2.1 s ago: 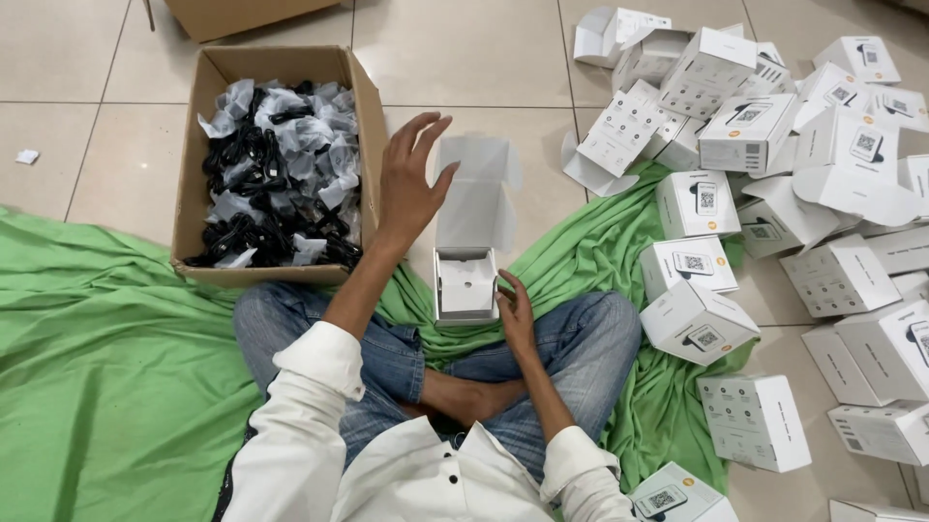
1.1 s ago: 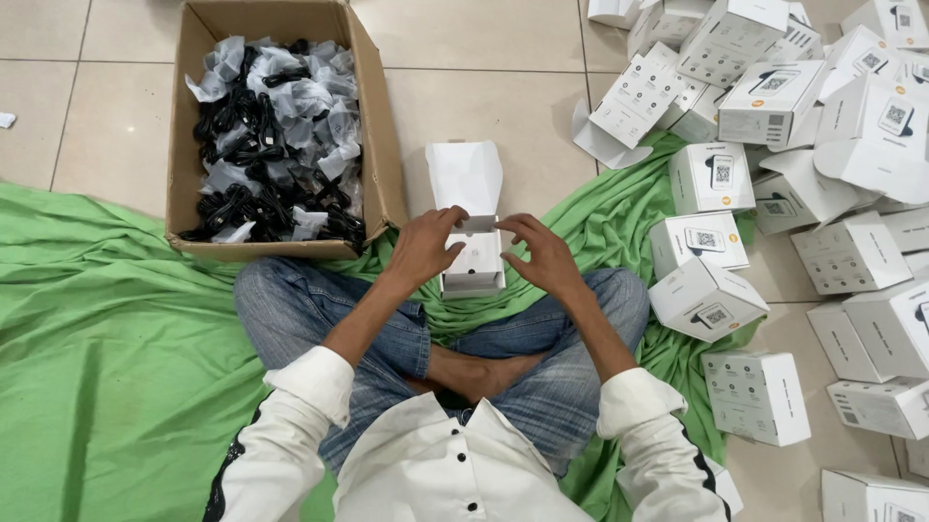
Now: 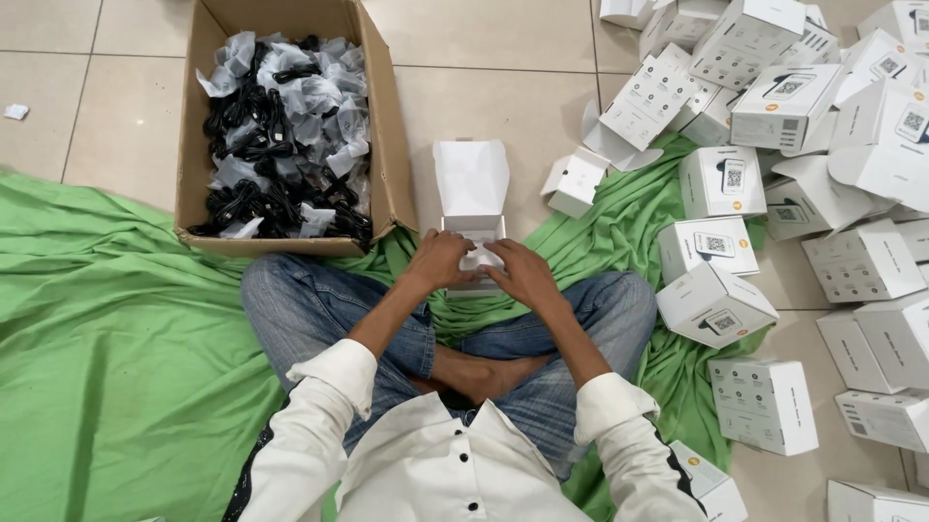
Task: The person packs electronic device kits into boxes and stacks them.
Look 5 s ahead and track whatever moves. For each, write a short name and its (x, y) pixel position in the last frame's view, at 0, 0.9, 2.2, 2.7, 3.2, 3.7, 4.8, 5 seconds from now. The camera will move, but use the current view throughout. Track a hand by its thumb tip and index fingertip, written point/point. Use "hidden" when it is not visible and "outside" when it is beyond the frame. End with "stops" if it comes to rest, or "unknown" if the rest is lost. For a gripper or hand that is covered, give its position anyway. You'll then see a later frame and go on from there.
white JioVoiceBox carton: (473, 246) (465, 237) (465, 230) stops
coiled black USB cable: hidden hidden (326, 186) (469, 267) (473, 311) (479, 246) stops
plastic-wrapped power adapter: hidden hidden (314, 181) (422, 247) (442, 321) (448, 311) (498, 229) (505, 237)
left hand: (471, 278)/(469, 249) (440, 243)/(440, 225) (317, 182)/(313, 174) (400, 224)/(396, 211) (450, 323)/(446, 300) (448, 318)/(446, 306) (465, 248)/(472, 240) (473, 258)/(471, 255)
right hand: (487, 269)/(488, 243) (476, 252)/(474, 246) (330, 192)/(323, 169) (443, 263)/(445, 254) (459, 311)/(456, 293) (452, 299)/(448, 261) (489, 252)/(498, 223) (499, 250)/(515, 226)

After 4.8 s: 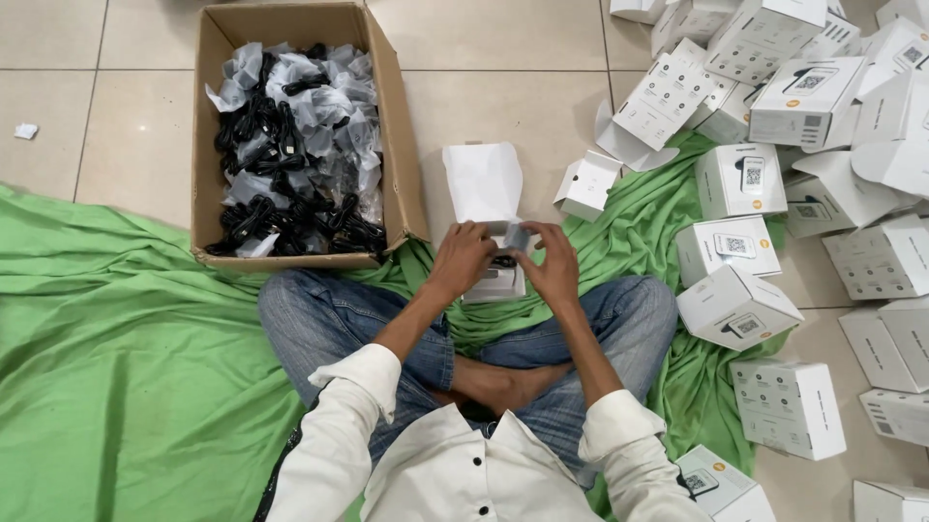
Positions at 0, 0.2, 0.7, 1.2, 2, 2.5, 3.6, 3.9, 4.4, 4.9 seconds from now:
white cardboard insert: (586, 187) (586, 187) (586, 187) (586, 187) (586, 187) (586, 187) (586, 187) (586, 187) (579, 197) (539, 293)
coiled black USB cable: (502, 262) (499, 259) (490, 253) hidden hidden hidden (514, 241) stops
plastic-wrapped power adapter: (518, 238) (525, 245) (513, 256) (490, 273) (489, 253) (490, 247) (501, 249) (498, 247) stops
left hand: (483, 257)/(491, 248) (490, 266)/(489, 262) (477, 238)/(480, 233) (483, 253)/(491, 247) (479, 276)/(483, 209) (477, 263)/(484, 208) (495, 266)/(502, 208) (552, 233)/(548, 180) (560, 234)/(580, 200) (524, 314)/(538, 252)
right hand: (509, 261)/(518, 231) (520, 259)/(536, 233) (509, 275)/(516, 245) (492, 293)/(485, 263) (491, 265)/(490, 241) (490, 259)/(492, 233) (708, 300)/(722, 278) (726, 309)/(731, 293) (583, 232)/(619, 189) (578, 276)/(577, 263)

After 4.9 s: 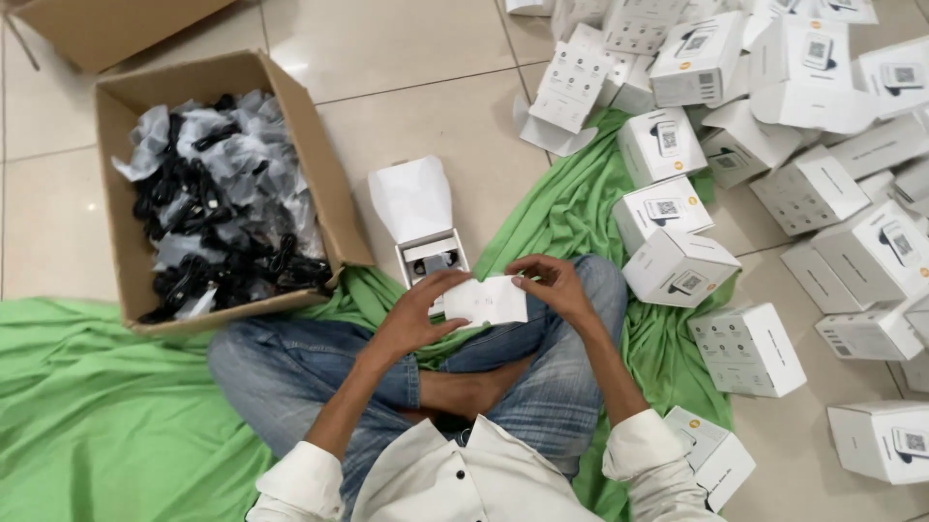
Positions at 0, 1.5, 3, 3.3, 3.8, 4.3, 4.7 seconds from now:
white cardboard insert: (485, 302) (423, 255) hidden hidden hidden hidden hidden
left hand: (465, 327)/(465, 264) (400, 281)/(383, 234) (405, 259)/(388, 211) (398, 271)/(389, 214) (425, 251)/(405, 226) (421, 311)/(406, 291) (423, 308)/(403, 288)
right hand: (517, 278)/(513, 266) (447, 274)/(435, 220) (441, 236)/(437, 207) (444, 251)/(441, 209) (443, 251)/(461, 204) (459, 300)/(468, 272) (455, 301)/(468, 276)

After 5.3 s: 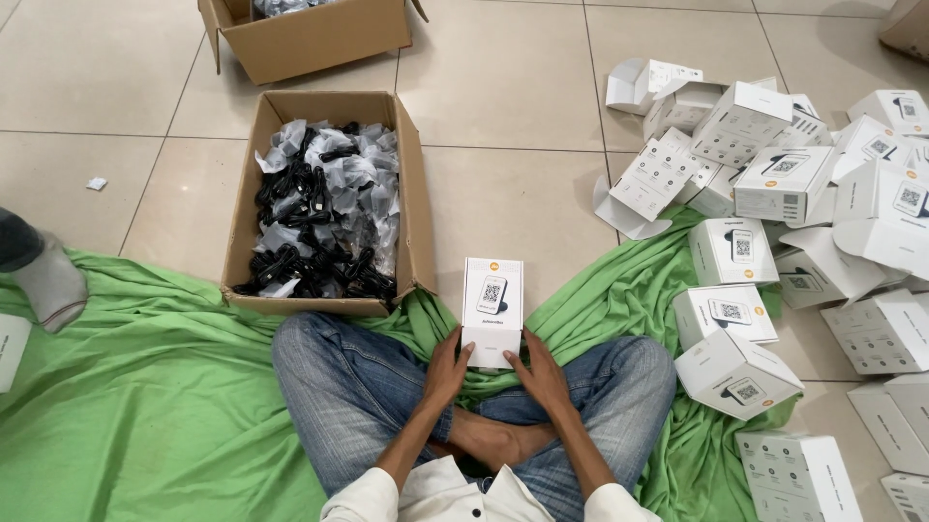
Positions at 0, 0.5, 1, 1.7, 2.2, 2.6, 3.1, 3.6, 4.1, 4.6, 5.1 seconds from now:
white JioVoiceBox carton: (492, 309) (496, 249) (486, 299) outside outside (138, 479) outside stops
left hand: (473, 344)/(457, 324) (477, 248)/(462, 228) (463, 323)/(452, 307) outside outside outside outside outside outside (501, 309)/(515, 292) outside
right hand: (506, 350)/(524, 324) (514, 246)/(530, 225) (516, 315)/(521, 308) outside outside (163, 452)/(165, 418) outside outside (411, 327)/(391, 323) (898, 497)/(850, 455) outside

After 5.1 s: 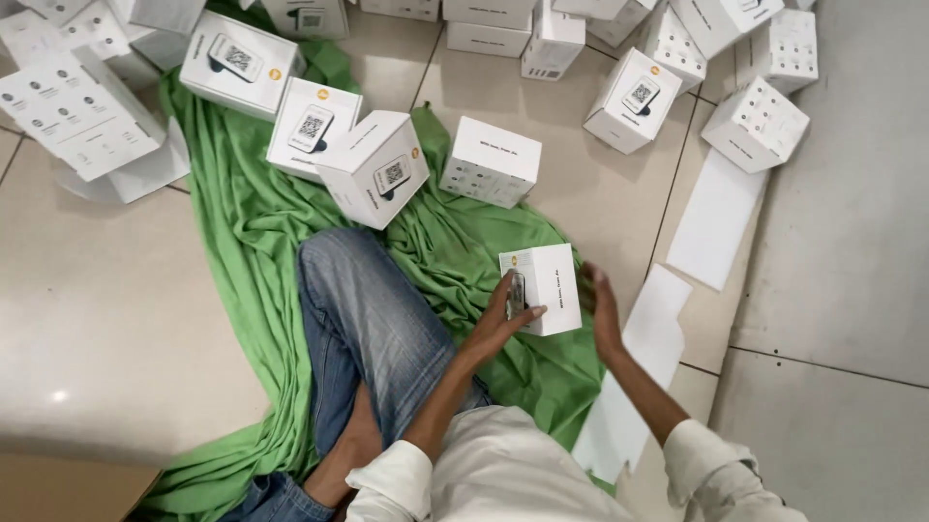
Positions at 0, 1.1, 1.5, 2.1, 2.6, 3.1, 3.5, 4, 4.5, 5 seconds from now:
white JioVoiceBox carton: (540, 290) (181, 425) (222, 408) (170, 448) (193, 417) (210, 403) (190, 433) (210, 402) (202, 387) (202, 387)
white cardboard insert: hidden hidden hidden hidden (218, 409) (236, 386) (206, 320) (212, 223) stops
left hand: (532, 309)/(508, 271) (235, 423)/(212, 417) (239, 415)/(207, 414) (126, 469)/(113, 453) (74, 457)/outside (234, 430)/(190, 403) (193, 439)/(96, 435) (238, 417)/(148, 407) outside (102, 511)/(88, 509)
right hand: (599, 278)/(588, 264) (240, 378)/(244, 342) (285, 379)/(289, 345) (266, 407)/(240, 399) (283, 423)/(267, 410) (261, 383)/(201, 352) (242, 366)/(186, 313) (263, 434)/(240, 425) (5, 521)/outside (56, 491)/(18, 502)

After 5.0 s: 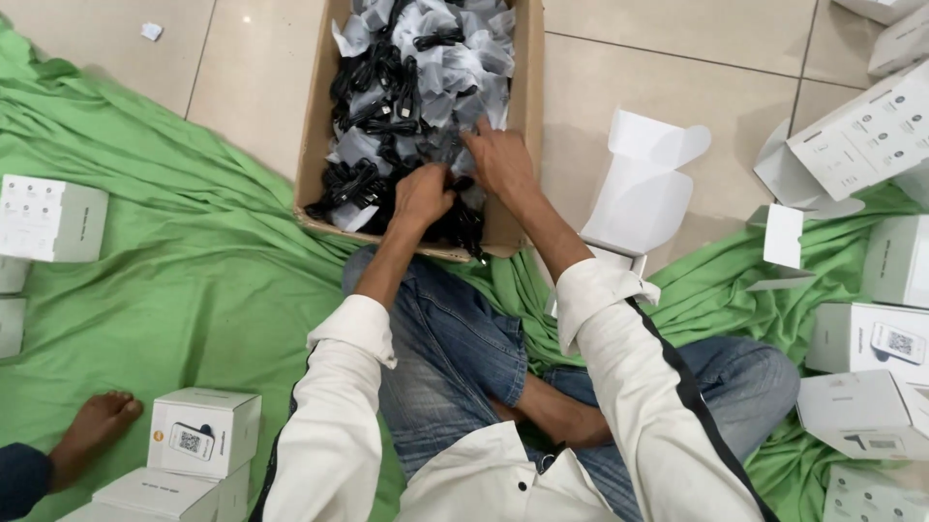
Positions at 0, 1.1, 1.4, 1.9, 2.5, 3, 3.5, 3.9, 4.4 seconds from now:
white JioVoiceBox carton: (610, 261) (610, 261) (610, 261) (610, 261) (592, 271) (594, 272) (592, 273) (592, 272) (597, 267)
white cardboard insert: (782, 246) (782, 246) (782, 246) (782, 246) (782, 246) (782, 246) (782, 246) (782, 246) (759, 232)
coiled black USB cable: (456, 184) (633, 303) stops
plastic-wrapped power adapter: hidden (657, 356) (605, 345) (599, 309) (593, 276) stops
left hand: (449, 191)/(448, 178) (640, 365)/(649, 339) (613, 353)/(614, 334) (595, 322)/(585, 320) (566, 297)/(602, 231) (576, 285)/(607, 232) (577, 289)/(607, 232) stops
right hand: (476, 160)/(467, 136) (641, 366)/(677, 350) (610, 378)/(651, 347) (598, 333)/(610, 294) (588, 293)/(600, 264) (595, 289)/(607, 264) (608, 291)/(613, 261) (619, 294)/(625, 276) (761, 261)/(788, 251)

